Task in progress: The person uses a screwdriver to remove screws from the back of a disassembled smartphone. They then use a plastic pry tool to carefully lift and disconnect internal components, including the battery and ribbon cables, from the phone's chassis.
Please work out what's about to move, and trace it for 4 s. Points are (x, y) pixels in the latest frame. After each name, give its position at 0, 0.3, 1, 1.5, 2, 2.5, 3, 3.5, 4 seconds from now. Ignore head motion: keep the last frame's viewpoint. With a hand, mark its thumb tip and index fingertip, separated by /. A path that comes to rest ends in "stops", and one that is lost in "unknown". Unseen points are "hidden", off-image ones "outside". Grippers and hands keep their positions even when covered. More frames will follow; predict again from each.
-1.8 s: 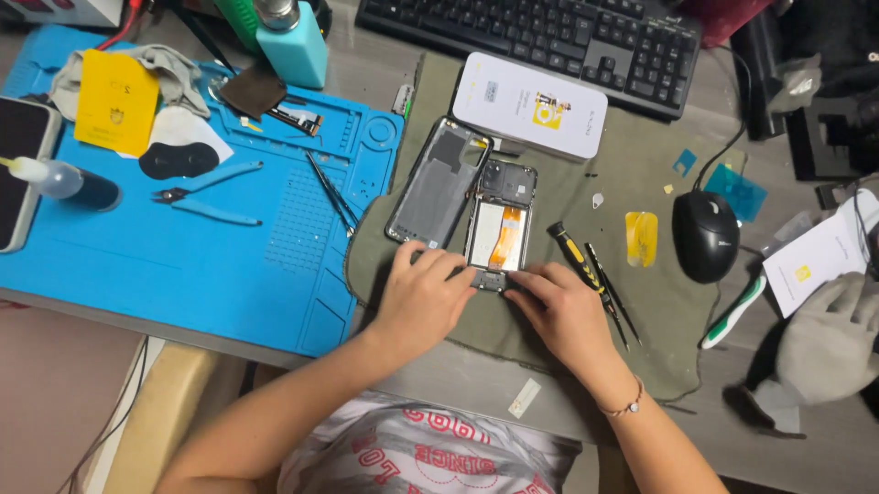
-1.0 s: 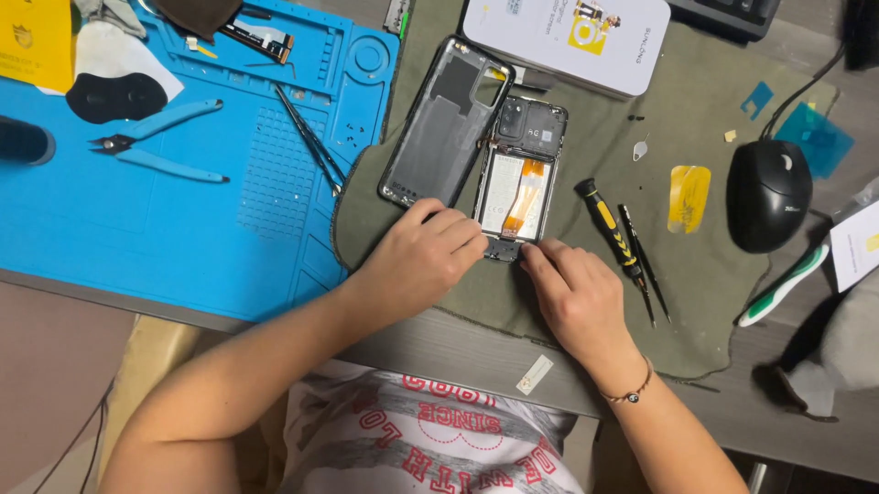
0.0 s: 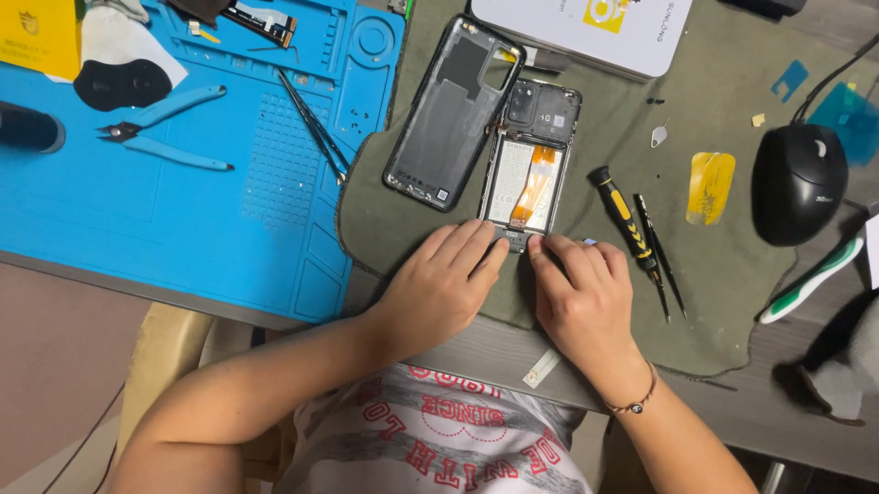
left hand: (498, 267)/(507, 240) (501, 262)/(507, 242) (485, 236)/(485, 227) (483, 239)/(478, 234) (487, 249)/(497, 238) (494, 284)/(524, 243) (491, 287)/(523, 244) (508, 281)/(532, 232) (474, 241)/(473, 223)
right hand: (539, 254)/(534, 247) (542, 249)/(541, 235) (539, 241)/(546, 240) (536, 245)/(548, 245) (538, 245)/(534, 247) (527, 259)/(531, 252) (568, 264)/(554, 239) (544, 257)/(535, 247) (538, 248)/(546, 234)

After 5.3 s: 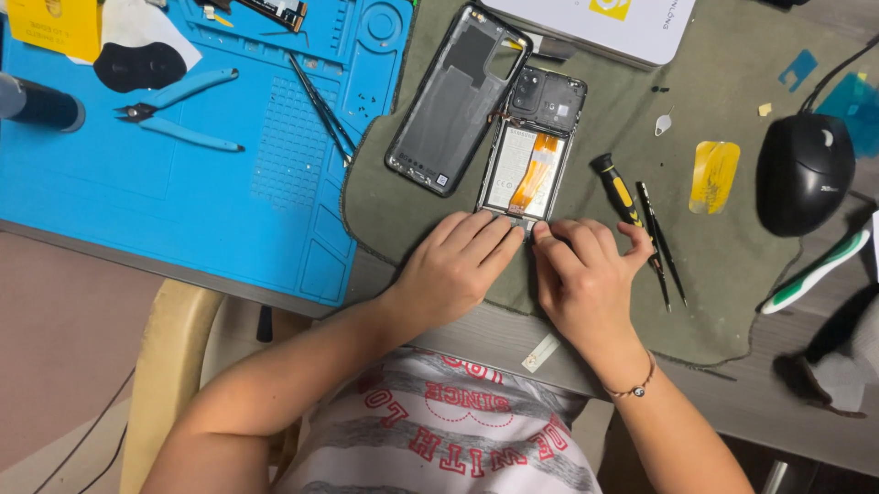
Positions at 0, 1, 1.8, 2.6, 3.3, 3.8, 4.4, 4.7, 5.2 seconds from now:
left hand: (508, 242)/(522, 230) (477, 225)/(482, 200) (485, 233)/(483, 210) (487, 234)/(479, 212) (488, 232)/(480, 210) (488, 232)/(481, 215) (488, 237)/(486, 220) (509, 260)/(510, 231) (503, 259)/(524, 226)
right hand: (544, 237)/(540, 242) (536, 241)/(539, 222) (538, 238)/(544, 232) (543, 245)/(544, 236) (536, 246)/(541, 230) (537, 239)/(537, 241) (532, 240)/(533, 239) (535, 243)/(533, 232) (541, 249)/(525, 228)

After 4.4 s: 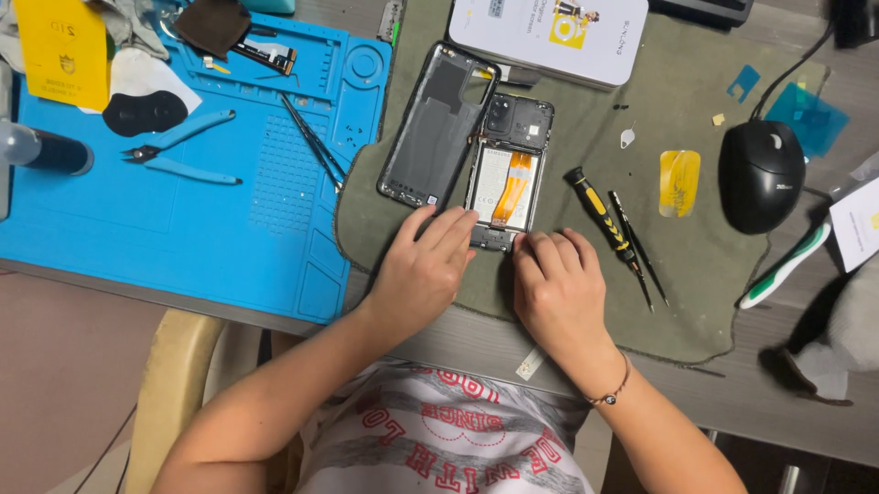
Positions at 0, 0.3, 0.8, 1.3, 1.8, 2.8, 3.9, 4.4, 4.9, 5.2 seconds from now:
black and yellow screwdriver: (603, 221) (603, 221) (603, 221) (603, 221) (596, 205) (741, 179) (627, 160) stops
left hand: (476, 245)/(473, 230) (497, 265)/(496, 238) (492, 265)/(508, 232) (482, 286)/(499, 240) (492, 266)/(502, 239) (470, 239)/(470, 245) (501, 304)/(499, 244) (501, 302)/(515, 244) (488, 299)/(508, 243) (494, 298)/(508, 236)
right hand: (518, 246)/(518, 245) (521, 249)/(518, 238) (526, 254)/(510, 235) (528, 266)/(513, 240) (597, 232)/(603, 202) (710, 171)/(746, 173) (526, 244)/(533, 259) (525, 244)/(532, 258) (514, 249)/(528, 263) (523, 241)/(532, 258)

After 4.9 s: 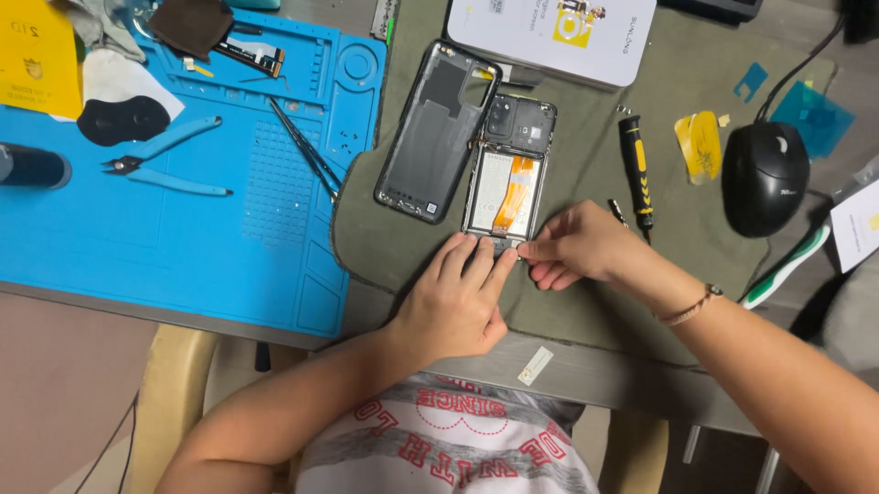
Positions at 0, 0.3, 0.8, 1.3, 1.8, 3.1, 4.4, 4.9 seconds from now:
black and yellow screwdriver: (637, 170) (637, 170) (637, 170) (637, 170) (637, 170) (637, 170) (771, 177) (788, 194)
left hand: (493, 304)/(513, 249) (498, 302)/(514, 242) (457, 275)/(453, 240) (440, 258)/(472, 235) (441, 262)/(479, 238) (407, 246)/(422, 248) (625, 164)/(639, 164) (650, 197)/(661, 166)
right hand: (518, 252)/(532, 265) (527, 244)/(537, 261) (626, 196)/(655, 191) (517, 247)/(500, 237) (512, 251)/(501, 247) (619, 220)/(619, 186) (691, 170)/(711, 163) (738, 170)/(744, 162)

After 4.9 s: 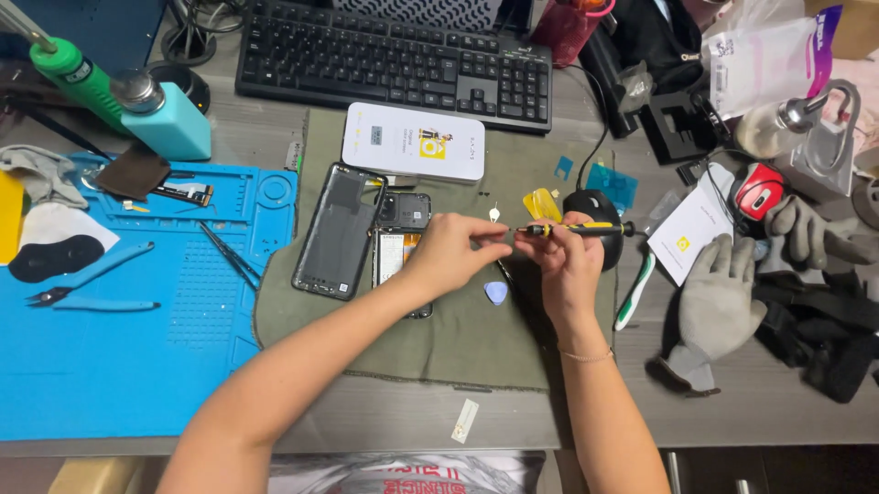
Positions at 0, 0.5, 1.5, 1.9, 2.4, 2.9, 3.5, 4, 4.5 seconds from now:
black and yellow screwdriver: (577, 229) (519, 222) (482, 208) (487, 205) (488, 210) (481, 211) (476, 211) (484, 200) (489, 198)
left hand: (503, 252)/(505, 230) (446, 231)/(448, 213) (423, 225)/(421, 209) (422, 222)/(422, 204) (418, 224)/(422, 203) (419, 226)/(426, 207) (413, 225)/(424, 211) (419, 231)/(417, 192) (416, 228)/(419, 210)
right hand: (558, 224)/(563, 219) (500, 216)/(511, 208) (469, 207)/(492, 200) (472, 204)/(497, 198) (471, 209)/(498, 202) (460, 212)/(488, 206) (445, 210)/(474, 209) (464, 199)/(485, 199) (472, 197)/(488, 197)

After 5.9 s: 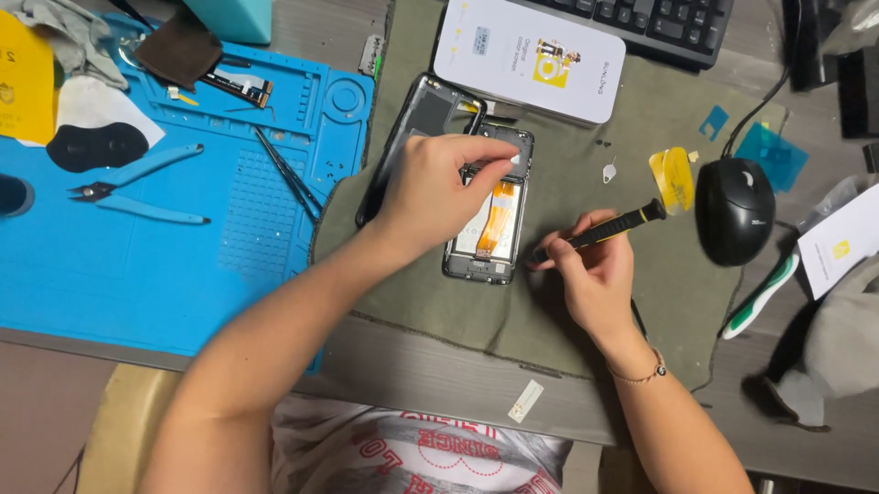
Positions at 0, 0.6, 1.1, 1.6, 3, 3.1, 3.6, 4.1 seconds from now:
black and yellow screwdriver: (599, 232) (588, 248) (565, 262) (558, 263) hidden hidden (568, 282) (565, 278)
left hand: (505, 161)/(518, 153) (594, 248)/(623, 214) (579, 262)/(600, 251) (565, 262)/(580, 258) (567, 267)/(590, 266) (567, 267)/(590, 266) (565, 272)/(589, 274) (563, 273)/(582, 274)
right hand: (554, 239)/(575, 229) (529, 269)/(547, 267) (547, 265)/(548, 265) (540, 260)/(546, 250) (538, 272)/(545, 263) (540, 265)/(547, 256) (521, 271)/(545, 248) (520, 267)/(529, 252)

